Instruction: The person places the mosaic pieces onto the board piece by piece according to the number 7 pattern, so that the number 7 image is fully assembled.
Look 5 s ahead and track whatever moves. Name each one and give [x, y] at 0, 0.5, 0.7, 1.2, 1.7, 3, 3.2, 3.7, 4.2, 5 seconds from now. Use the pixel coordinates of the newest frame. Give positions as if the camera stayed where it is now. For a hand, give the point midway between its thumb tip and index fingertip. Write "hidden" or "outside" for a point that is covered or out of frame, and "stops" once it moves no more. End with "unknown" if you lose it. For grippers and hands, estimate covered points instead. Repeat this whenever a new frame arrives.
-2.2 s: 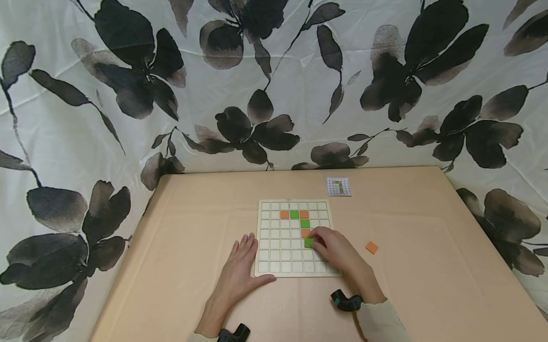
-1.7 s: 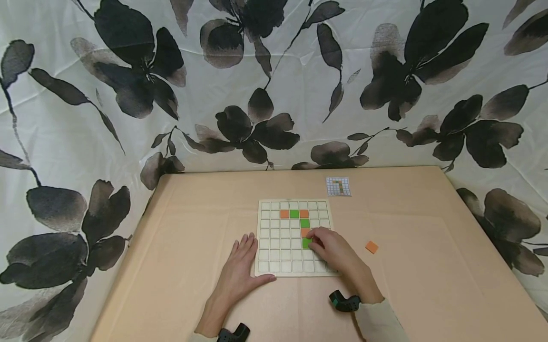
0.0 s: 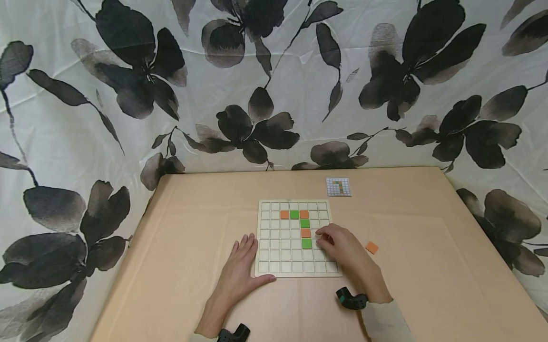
right hand: [315, 241] [319, 240] [320, 239] [322, 238] [323, 238] [324, 237] [325, 237] [333, 232] [339, 232] [349, 236]

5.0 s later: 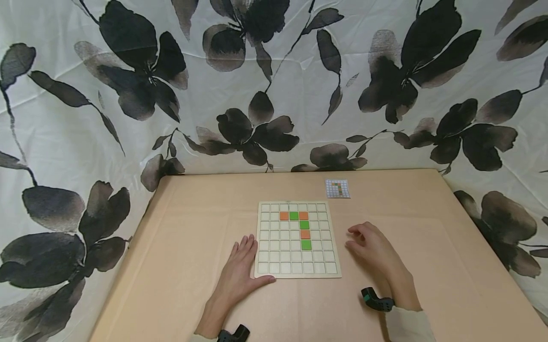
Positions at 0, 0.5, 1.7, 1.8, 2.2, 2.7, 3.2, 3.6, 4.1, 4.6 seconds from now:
orange square mosaic tile: hidden hidden [370, 248] [370, 248] [370, 248] [371, 247] [369, 245] [365, 241] [358, 239] [351, 238]
right hand: [348, 239] [355, 243] [365, 249] [365, 249] [365, 251] [366, 251] [363, 249] [360, 243] [354, 240] [347, 239]

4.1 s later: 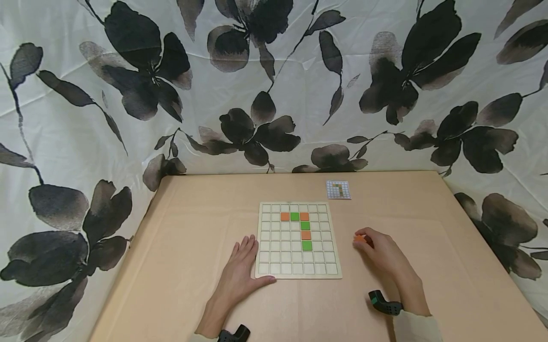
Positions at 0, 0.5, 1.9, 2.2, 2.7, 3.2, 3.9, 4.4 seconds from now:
orange square mosaic tile: [360, 239] [352, 239] [335, 234] [334, 233] [332, 235] [328, 237] [322, 240] [318, 245]
right hand: [355, 241] [348, 240] [332, 235] [331, 236] [329, 236] [326, 238] [318, 243] [315, 249]

